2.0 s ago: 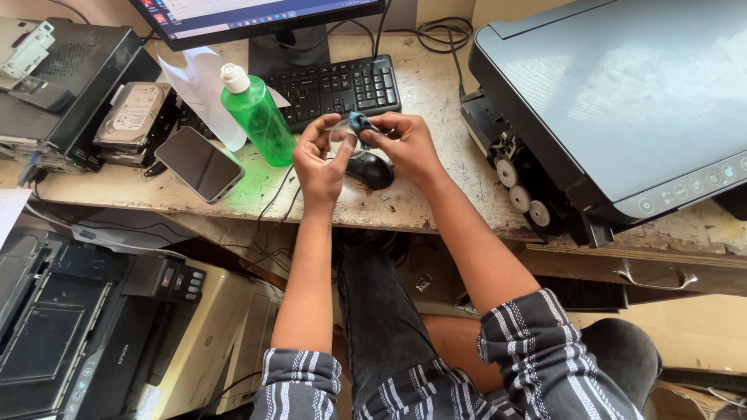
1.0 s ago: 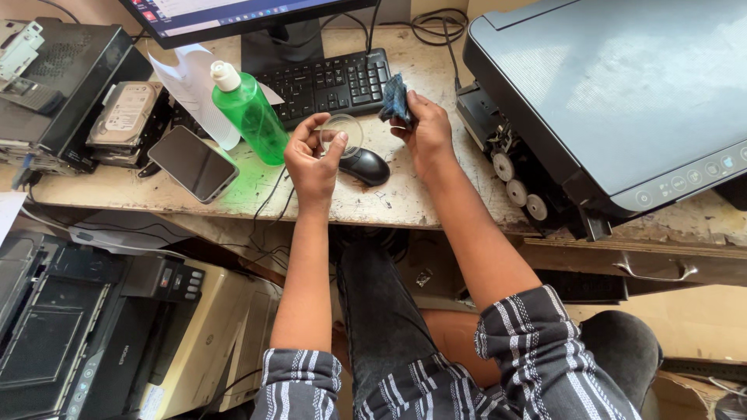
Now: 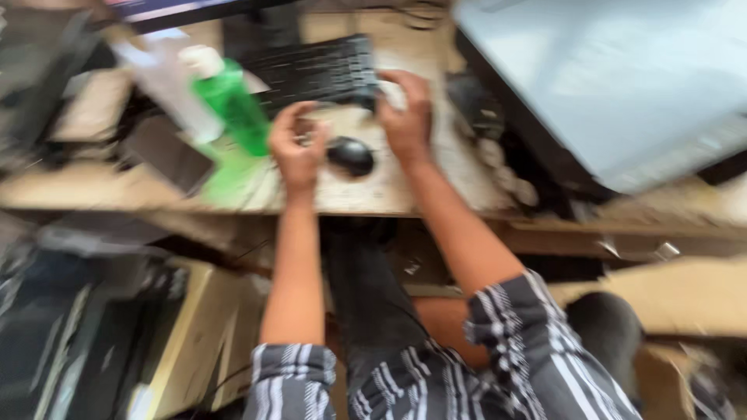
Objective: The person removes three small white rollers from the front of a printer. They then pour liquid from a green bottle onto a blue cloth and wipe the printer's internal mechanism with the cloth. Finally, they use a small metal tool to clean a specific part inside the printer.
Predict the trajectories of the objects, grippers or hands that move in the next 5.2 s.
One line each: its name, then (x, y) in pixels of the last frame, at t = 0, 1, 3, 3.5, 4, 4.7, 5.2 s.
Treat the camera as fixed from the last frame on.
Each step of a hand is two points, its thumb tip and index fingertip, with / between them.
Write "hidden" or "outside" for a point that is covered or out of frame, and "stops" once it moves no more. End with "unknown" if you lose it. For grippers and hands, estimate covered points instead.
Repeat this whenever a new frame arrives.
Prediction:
clear round plastic disc: (317, 128) hidden hidden hidden hidden hidden (193, 339)
small dark blue rag: (369, 98) hidden hidden hidden hidden (357, 84) (357, 84)
large blue checked cloth: hidden hidden outside outside outside outside (195, 406)
left hand: (322, 122)/(309, 104) (624, 385)/(635, 387) (390, 206)/(376, 193) unknown
right hand: (378, 92)/(379, 72) outside (392, 210)/(390, 200) unknown

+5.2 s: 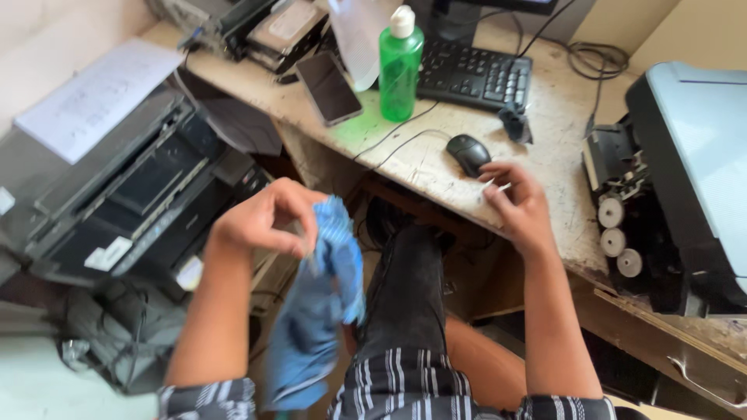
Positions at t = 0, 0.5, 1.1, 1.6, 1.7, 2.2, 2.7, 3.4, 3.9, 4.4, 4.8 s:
clear round plastic disc: (310, 257) (400, 192) (426, 83) (436, 157) (436, 180) (410, 204) (412, 201) (416, 220) (425, 205) (463, 175) (456, 178)
large blue checked cloth: (315, 303) (405, 221) (437, 190) (442, 195) (447, 200) (449, 212) (446, 220) (451, 222) (440, 226) (450, 225) (454, 225)
green bottle with white cap: (399, 68) (399, 68) (404, 57) (427, 119) (430, 145) (406, 169) (407, 165) (411, 186) (415, 175) (436, 145) (428, 150)
left hand: (297, 261)/(303, 251) (394, 196)/(397, 190) (434, 86)/(430, 75) (444, 157)/(441, 147) (441, 183)/(435, 175) (409, 209)/(411, 200) (410, 207)/(413, 196) (412, 221)/(417, 212) (418, 209)/(422, 200) (461, 175)/(462, 162) (454, 178)/(453, 166)
right hand: (479, 190)/(483, 172) (435, 203)/(431, 193) (501, 161)/(498, 153) (518, 164)/(510, 155) (528, 162)/(512, 153) (502, 169)/(519, 151) (489, 172)/(495, 163) (473, 166)/(470, 153) (474, 171)/(466, 163) (503, 166)/(498, 160) (500, 167)/(498, 160)

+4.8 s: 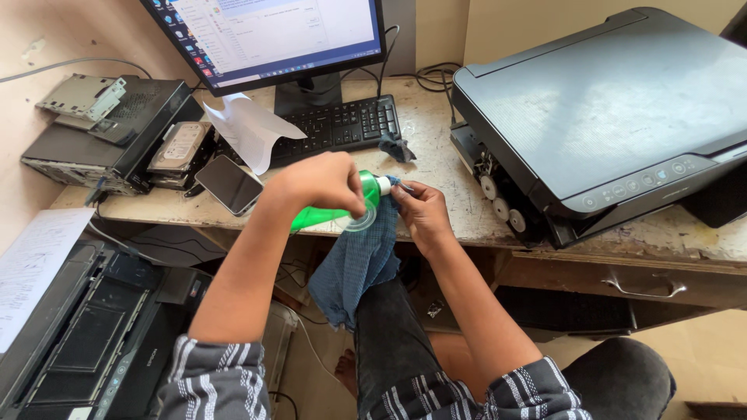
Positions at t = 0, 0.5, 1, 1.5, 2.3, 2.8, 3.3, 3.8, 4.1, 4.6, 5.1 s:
clear round plastic disc: (357, 216) (356, 210) (349, 231) (325, 231) (330, 242) (354, 244) (365, 230) (381, 216) (376, 215) (364, 221) (309, 174)
green bottle with white cap: (336, 199) (335, 197) (332, 219) (316, 213) (317, 226) (342, 226) (348, 215) (364, 194) (359, 197) (355, 205) (309, 151)
left hand: (354, 217)/(352, 207) (356, 210)/(353, 204) (345, 232)/(346, 223) (320, 233)/(325, 222) (327, 245)/(332, 234) (353, 245)/(353, 235) (366, 232)/(366, 220) (383, 217)/(378, 201) (377, 218)/(372, 205) (363, 220)/(361, 210) (310, 180)/(313, 173)
right hand: (396, 189)/(392, 184) (395, 186)/(393, 182) (396, 186)/(393, 181) (398, 184)/(393, 183) (398, 200)/(399, 173) (403, 187)/(401, 189) (406, 195)/(398, 191) (417, 185)/(408, 181) stops

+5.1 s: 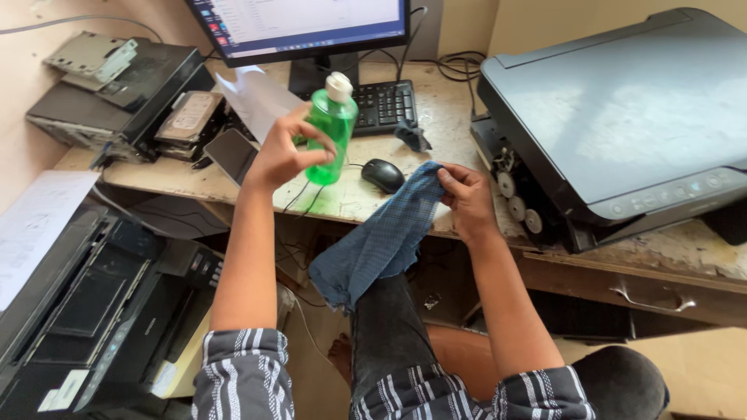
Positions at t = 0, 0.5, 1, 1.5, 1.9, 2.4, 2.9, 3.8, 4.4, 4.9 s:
clear round plastic disc: (327, 156) (315, 137) (326, 148) (345, 180) (394, 183) (401, 183) (407, 192) (409, 191) stops
large blue checked cloth: (376, 243) (374, 239) (375, 237) (385, 235) (398, 235) (401, 235) (398, 245) (398, 241) (406, 239) (405, 239)
green bottle with white cap: (329, 132) (306, 122) (313, 122) stops
left hand: (327, 162)/(331, 155) (315, 138)/(319, 136) (328, 148)/(329, 146) (351, 166)/(348, 166) (404, 177)/(403, 178) (411, 178)/(409, 180) (415, 189)/(413, 187) (415, 191)/(414, 193) (422, 189)/(422, 193) (419, 182)/(418, 188)
right hand: (439, 171)/(431, 168) (437, 170)/(429, 165) (435, 170)/(426, 164) (434, 171)/(427, 164) (435, 174)/(428, 165) (427, 181)/(425, 171) (422, 181)/(419, 182) (420, 177)/(420, 184) (425, 171)/(423, 179) (426, 173)/(423, 181)

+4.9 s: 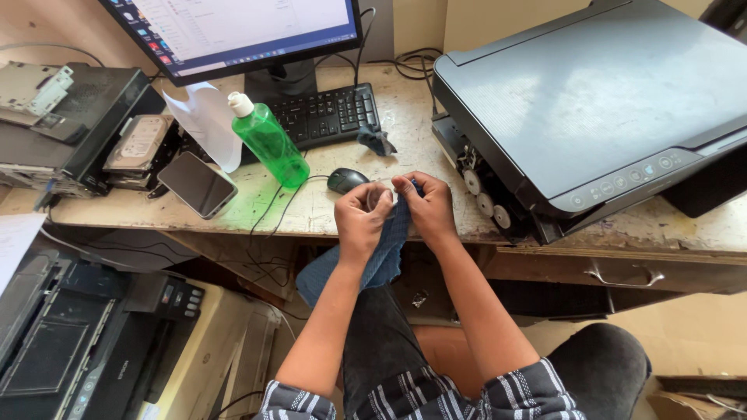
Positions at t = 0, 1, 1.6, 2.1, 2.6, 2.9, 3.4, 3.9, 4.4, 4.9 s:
clear round plastic disc: (383, 196) (388, 188) (386, 192) (392, 180) (389, 181) (397, 190) (395, 179) (398, 201) (384, 181) (387, 182)
left hand: (389, 191)/(389, 197) (390, 188)/(392, 191) (392, 194)/(392, 197) (395, 182)/(396, 182) (389, 180)/(391, 181) (400, 189)/(402, 192) (395, 175)/(396, 177) (402, 194)/(402, 199) (387, 182)/(388, 184) (391, 182)/(390, 187)
right hand: (395, 182)/(393, 189) (397, 182)/(397, 194) (398, 179)/(397, 186) (402, 176)/(401, 192) (399, 179)/(398, 193) (405, 174)/(405, 190) (402, 177)/(401, 189) (411, 166)/(408, 185) (407, 178)/(404, 168) (401, 178)/(403, 191)

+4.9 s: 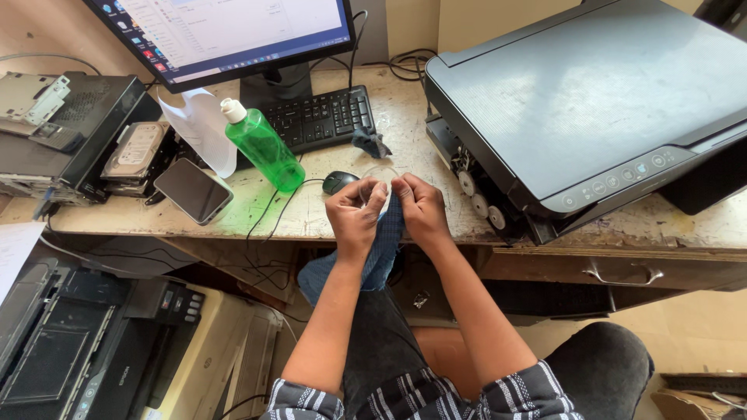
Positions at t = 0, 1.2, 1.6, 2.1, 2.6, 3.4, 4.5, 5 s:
clear round plastic disc: (381, 184) (387, 195) (383, 187) (388, 199) (379, 197) (381, 201) (380, 191) (382, 194)
left hand: (384, 185)/(383, 190) (389, 194)/(391, 194) (385, 189)/(386, 188) (396, 199)/(395, 204) (387, 194)/(387, 198) (384, 198)/(382, 200) (384, 193)/(385, 195) (388, 196)/(387, 195)

